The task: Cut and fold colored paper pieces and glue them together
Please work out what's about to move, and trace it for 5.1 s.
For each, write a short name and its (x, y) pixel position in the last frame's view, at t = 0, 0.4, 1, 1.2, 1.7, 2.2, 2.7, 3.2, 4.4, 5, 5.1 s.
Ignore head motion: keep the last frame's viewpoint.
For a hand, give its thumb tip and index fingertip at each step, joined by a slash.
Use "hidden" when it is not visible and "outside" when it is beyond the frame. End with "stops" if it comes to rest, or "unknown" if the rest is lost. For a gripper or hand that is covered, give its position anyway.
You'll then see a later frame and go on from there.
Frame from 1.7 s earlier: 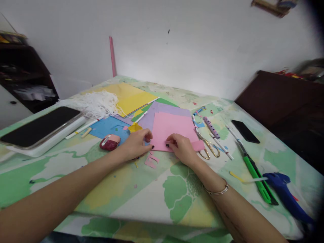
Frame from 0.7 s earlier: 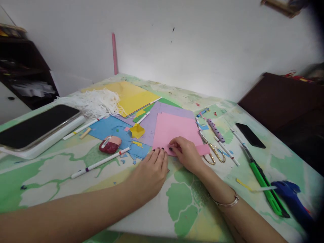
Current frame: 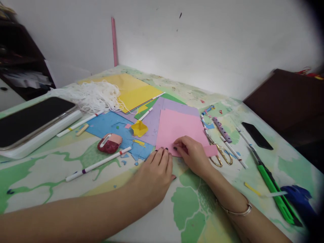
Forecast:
pink paper sheet: (181, 131) (181, 130) (185, 134) (185, 135) (187, 136) (187, 136) (187, 135) (187, 135) (187, 136) stops
left hand: (173, 174)/(172, 155) (173, 173)/(172, 155) (173, 173)/(175, 156) (173, 173)/(176, 157) (173, 174)/(177, 157) (173, 174)/(180, 158) (173, 174)/(180, 158) (173, 174)/(180, 157) (175, 174)/(183, 158) (173, 175)/(180, 158) (170, 175)/(176, 158)
right hand: (178, 146)/(175, 145) (178, 147)/(174, 145) (210, 148)/(212, 148) (209, 153)/(212, 154) (211, 156)/(218, 163) (210, 158)/(217, 164) (210, 158)/(217, 164) (210, 159)/(216, 162) (217, 157)/(215, 155) (191, 178)/(192, 157) (196, 178)/(197, 157)

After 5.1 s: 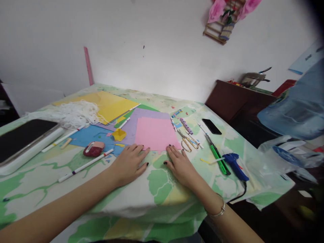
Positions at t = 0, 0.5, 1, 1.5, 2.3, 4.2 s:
green utility knife: (217, 155) (217, 155) (217, 155) (217, 155) (217, 155) (223, 126)
left hand: (145, 162)/(150, 150) (135, 162)/(137, 152) (139, 148)/(140, 146) (142, 143)/(143, 140) (146, 141)/(140, 138) unknown
right hand: (166, 161)/(166, 148) (171, 160)/(173, 147) (173, 159)/(173, 149) (158, 142)/(153, 137) (153, 142)/(152, 142) (221, 129)/(221, 125)

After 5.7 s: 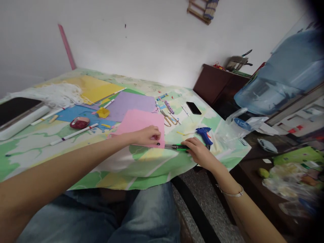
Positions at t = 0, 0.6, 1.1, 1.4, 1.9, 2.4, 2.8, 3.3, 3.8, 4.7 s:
green utility knife: (181, 146) (183, 151) (184, 153) (180, 153) (179, 153) (180, 153) (178, 153) (175, 153) (178, 148) (174, 143)
left hand: (160, 145)/(156, 142) (161, 143)/(156, 142) (160, 143)/(157, 142) (160, 142)/(156, 142) (160, 140)/(157, 142) (160, 141)/(157, 142) (160, 140)/(157, 142) (160, 140)/(157, 142) (163, 135)/(160, 138) (154, 139)/(161, 131)
right hand: (189, 149)/(181, 144) (191, 151)/(181, 147) (191, 156)/(180, 149) (189, 155)/(178, 149) (187, 153)/(176, 148) (188, 155)/(177, 149) (185, 154)/(173, 149) (183, 154)/(172, 149) (186, 150)/(176, 144) (181, 142)/(172, 140)

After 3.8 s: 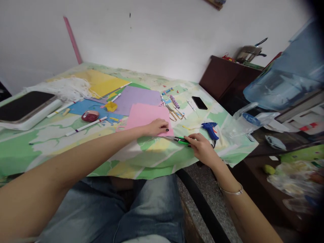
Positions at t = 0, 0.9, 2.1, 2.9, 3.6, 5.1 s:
green utility knife: (184, 142) (181, 137) (180, 139) (179, 137) (179, 137) (172, 139)
left hand: (169, 130)/(165, 132) (160, 133)/(166, 125) stops
right hand: (191, 144)/(182, 138) (187, 136)/(178, 134) (186, 137)/(176, 135) (187, 135)/(176, 133) (187, 136)/(175, 134) (180, 139)/(168, 135)

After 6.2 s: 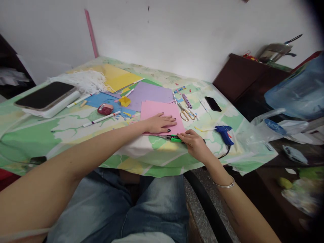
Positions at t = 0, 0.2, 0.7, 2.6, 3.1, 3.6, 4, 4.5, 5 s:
green utility knife: (177, 139) (179, 142) (175, 142) (203, 135) stops
small folded yellow paper: (125, 101) (125, 101) (125, 101) (125, 101) (125, 101) (125, 101) (125, 100) (129, 98) (142, 109)
pink paper strip: hidden hidden hidden hidden hidden (161, 130) (161, 132) (160, 129) (165, 123)

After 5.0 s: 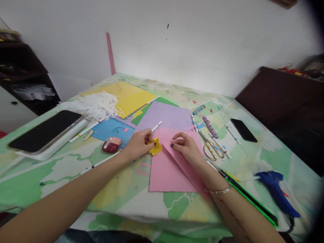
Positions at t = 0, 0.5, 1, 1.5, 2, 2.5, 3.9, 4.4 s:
small folded yellow paper: (155, 147) (159, 149) (161, 145) (161, 144) (159, 142) (154, 141) (154, 138) (154, 138)
pink paper strip: (186, 170) (186, 173) (187, 173) (187, 171) (189, 170) (180, 163) (169, 170) (165, 165)
left hand: (154, 144)/(150, 142) (158, 146)/(155, 144) (160, 142)/(155, 139) (160, 144)/(161, 138) (156, 143)/(158, 137) (156, 137)/(158, 137) (165, 146)/(169, 146) (170, 151)/(166, 156)
right hand: (173, 145)/(174, 141) (166, 149)/(164, 148) (169, 147)/(167, 149) (169, 147)/(166, 148) (177, 144)/(172, 139) (177, 142)/(176, 135) (173, 146)/(170, 145) (175, 143)/(175, 142)

